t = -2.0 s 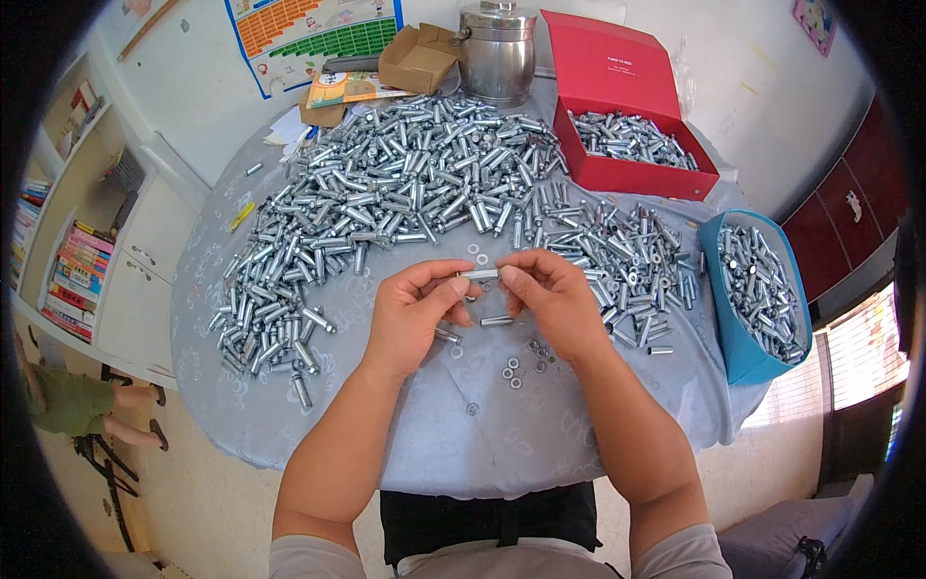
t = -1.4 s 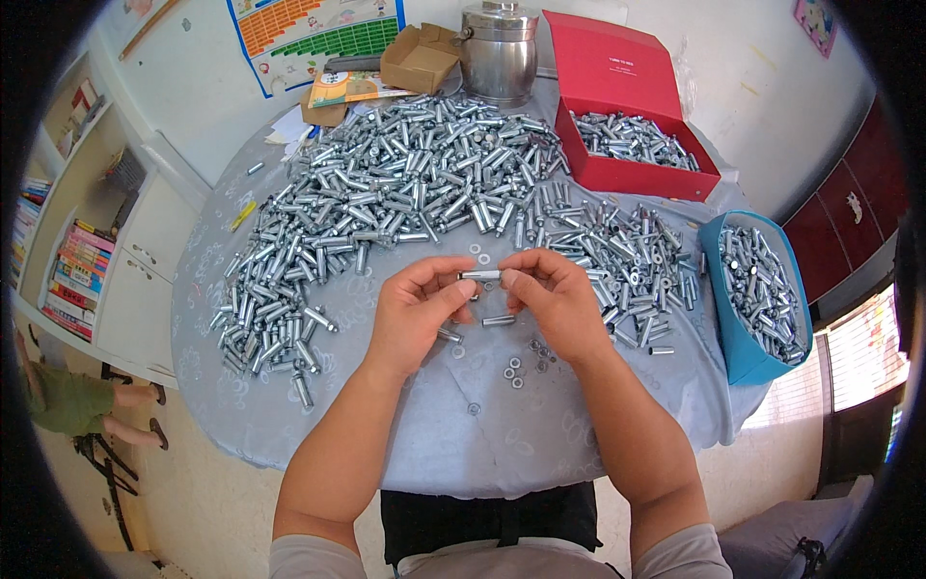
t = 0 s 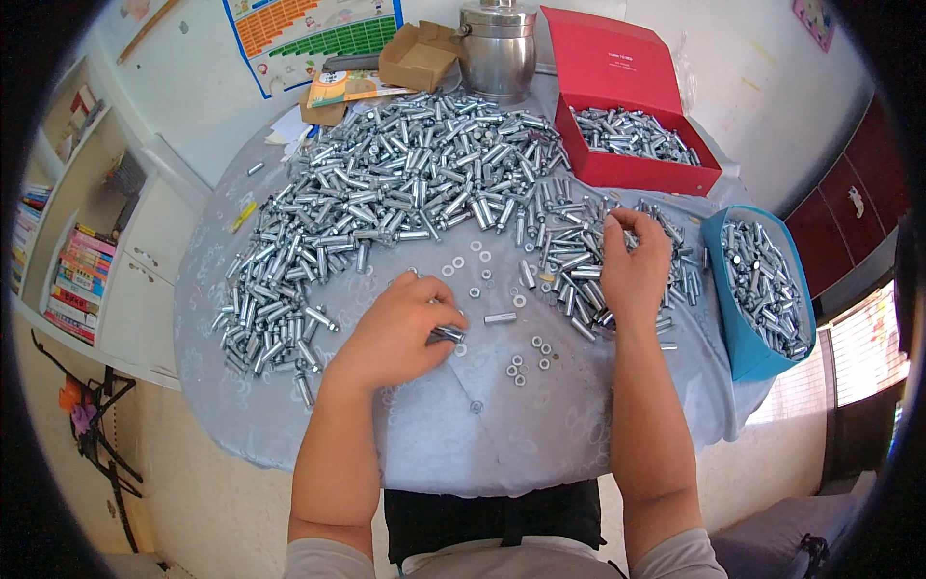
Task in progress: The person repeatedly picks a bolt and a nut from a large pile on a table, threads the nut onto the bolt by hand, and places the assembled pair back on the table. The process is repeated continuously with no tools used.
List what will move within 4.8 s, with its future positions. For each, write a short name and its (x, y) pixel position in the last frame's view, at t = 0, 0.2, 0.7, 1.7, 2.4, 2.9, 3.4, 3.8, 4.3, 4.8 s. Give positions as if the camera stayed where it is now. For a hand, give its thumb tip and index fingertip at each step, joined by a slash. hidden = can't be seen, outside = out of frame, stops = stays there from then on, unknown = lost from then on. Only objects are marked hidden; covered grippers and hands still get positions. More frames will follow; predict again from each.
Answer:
silver sleeve anchor bolt: (449, 334) (450, 318) (472, 278) (478, 276) (479, 277) (479, 276) (483, 281) (487, 269) hidden hidden
silver sleeve anchor bolt: hidden hidden hidden hidden hidden hidden hidden hidden (423, 287) (450, 287)
left hand: (445, 342)/(459, 323) (459, 328)/(468, 311) (462, 284)/(465, 267) (457, 274)/(461, 273) (457, 274)/(461, 273) (457, 271)/(460, 274) (465, 278)/(469, 270) (457, 278)/(463, 267) (422, 297)/(399, 287) (442, 302)/(432, 288)
right hand: (614, 221)/(622, 214) (613, 221)/(619, 210) (496, 276)/(494, 301) (499, 276)/(494, 276) (501, 278)/(496, 275) (500, 284)/(496, 277) (505, 270)/(498, 279) (514, 265)/(507, 267) (612, 226)/(619, 212) (537, 251)/(543, 244)

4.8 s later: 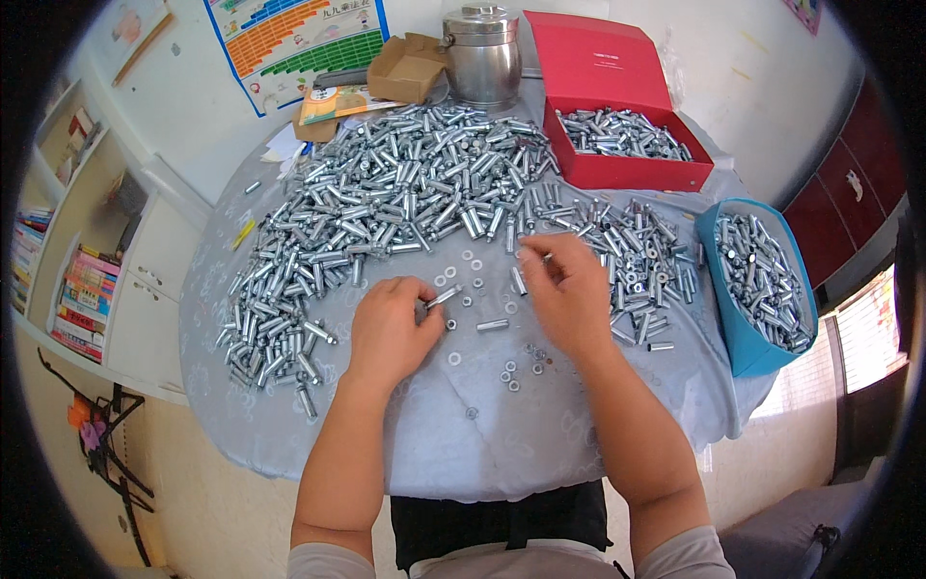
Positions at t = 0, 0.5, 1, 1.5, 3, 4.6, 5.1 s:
silver sleeve anchor bolt: (443, 297) (473, 287) (468, 284) (468, 283) (455, 285) (473, 287) hidden
left hand: (435, 312)/(425, 298) (453, 292)/(456, 285) (447, 285)/(453, 282) unknown
right hand: (524, 258)/(531, 251) (493, 277)/(491, 299) (488, 287)/(486, 280) (492, 280)/(486, 281) (481, 297)/(474, 281) (490, 279)/(489, 282) (600, 228)/(603, 214)

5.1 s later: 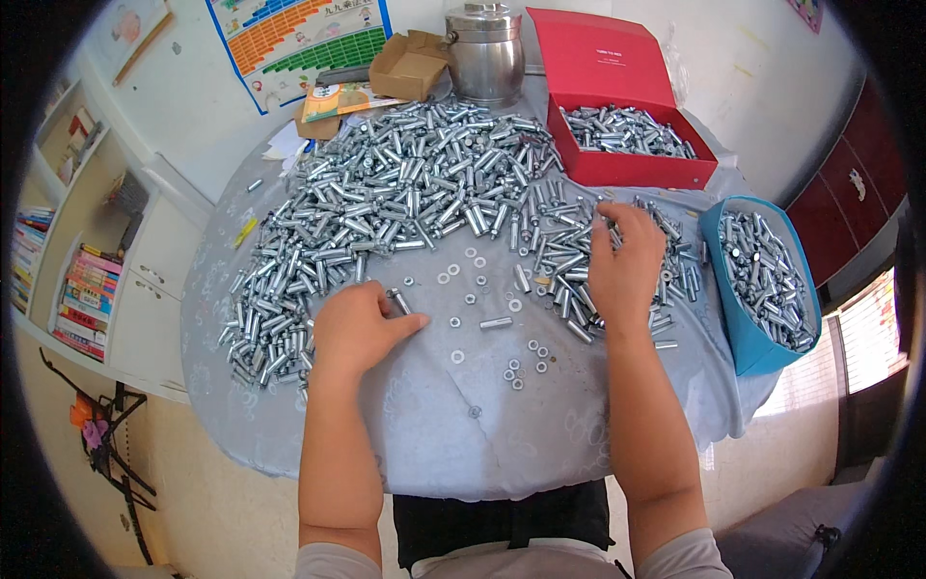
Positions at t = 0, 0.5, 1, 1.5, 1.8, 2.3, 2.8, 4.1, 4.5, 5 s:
silver sleeve anchor bolt: (401, 303) (468, 287) (468, 282) (473, 282) (472, 282) (473, 280) (457, 286) hidden hidden hidden
silver sleeve anchor bolt: (360, 268) (360, 268) (360, 268) (360, 268) (360, 268) (360, 268) (360, 268) (358, 269) (401, 265) (471, 289)
left hand: (410, 317)/(381, 317) (453, 298)/(455, 282) (458, 292)/(460, 282) (456, 290)/(458, 282) (455, 289)/(458, 283) (451, 283)/(453, 286) (436, 271)/(443, 298) (360, 279)/(344, 266) (393, 278)/(389, 269) (455, 292)/(458, 283)
right hand: (604, 226)/(606, 211) (546, 242)/(550, 241) (496, 276)/(494, 279) (495, 281)/(486, 278) (494, 280)/(485, 277) (496, 275)/(488, 281) (496, 276)/(492, 268) (610, 226)/(615, 209) (543, 241)/(545, 240) (491, 275)/(486, 289)

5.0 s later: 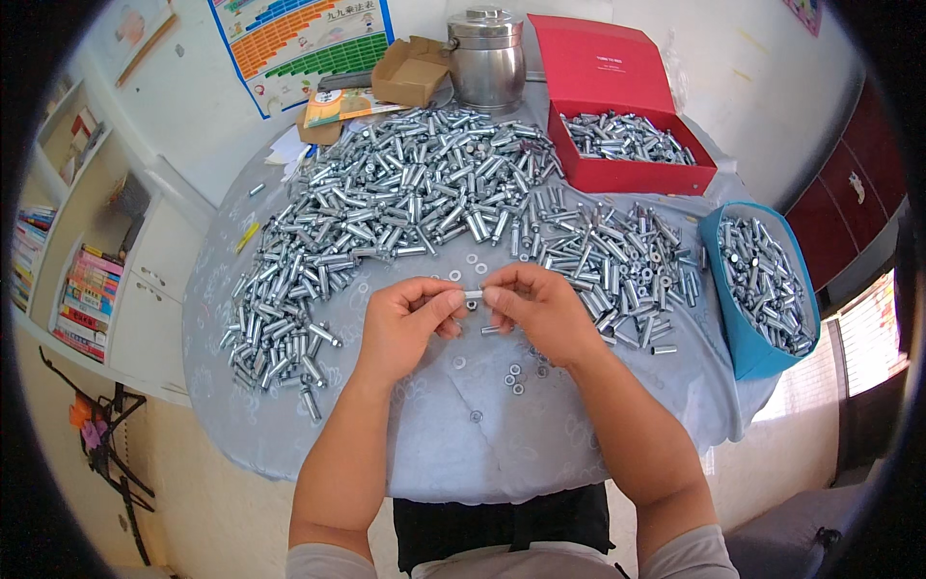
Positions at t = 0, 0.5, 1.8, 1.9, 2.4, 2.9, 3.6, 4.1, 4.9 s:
silver sleeve anchor bolt: hidden hidden hidden hidden hidden hidden (377, 269) (441, 280) (471, 288)
left hand: (456, 297)/(459, 289) (454, 292)/(458, 290) (451, 286)/(454, 292) (449, 285)/(453, 292) (453, 289)/(461, 284) (458, 298)/(465, 285) (376, 282)/(372, 256) (427, 296)/(424, 280) (454, 299)/(458, 288)
right hand: (492, 281)/(487, 295) (490, 294)/(485, 289) (492, 297)/(488, 294) (494, 292)/(490, 286) (493, 287)/(488, 290) (502, 281)/(499, 283) (573, 243)/(583, 223) (523, 260)/(526, 268) (496, 279)/(491, 288)

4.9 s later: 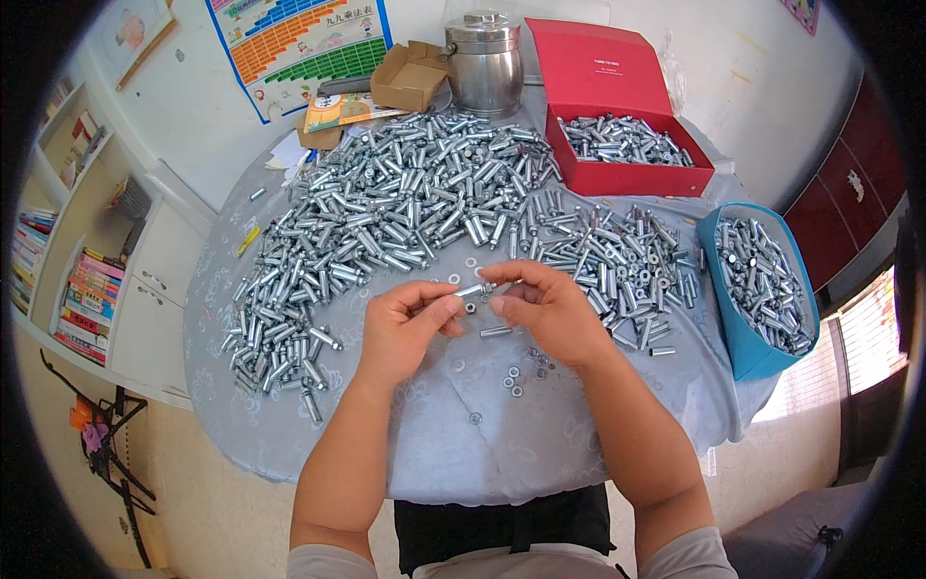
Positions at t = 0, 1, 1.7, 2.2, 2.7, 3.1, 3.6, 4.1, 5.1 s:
silver sleeve anchor bolt: hidden hidden hidden hidden hidden hidden hidden (419, 295) (457, 309)
left hand: (454, 302)/(457, 291) (456, 301)/(462, 294) (442, 284)/(454, 307) (443, 291)/(452, 291) (450, 297)/(457, 285) (453, 299)/(462, 287) (395, 287)/(394, 253) (408, 306)/(408, 288) (462, 318)/(459, 275)
right hand: (495, 282)/(490, 291) (495, 294)/(489, 292) (492, 303)/(488, 286) (499, 289)/(496, 276) (500, 282)/(497, 293) (499, 291)/(495, 291) (592, 238)/(599, 225) (540, 261)/(546, 247) (489, 295)/(492, 294)

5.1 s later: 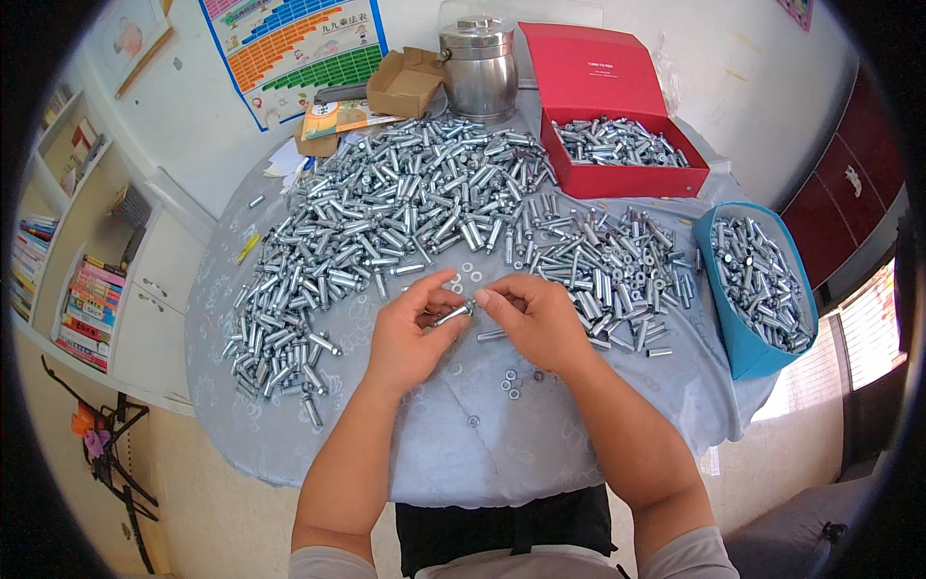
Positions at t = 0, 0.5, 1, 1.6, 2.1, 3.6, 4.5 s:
silver sleeve anchor bolt: (453, 314) (462, 312) (470, 296) (470, 301) (470, 301) (457, 286) hidden
left hand: (459, 322)/(454, 280) (466, 324)/(462, 294) (451, 305)/(456, 296) (452, 304)/(456, 299) (451, 302)/(456, 299) (434, 294)/(441, 283) (413, 305)/(411, 288)
right hand: (484, 300)/(488, 299) (485, 297)/(490, 312) (491, 292)/(488, 288) (488, 297)/(481, 292) (489, 296)/(485, 294) (517, 272)/(507, 282) (553, 260)/(555, 251)

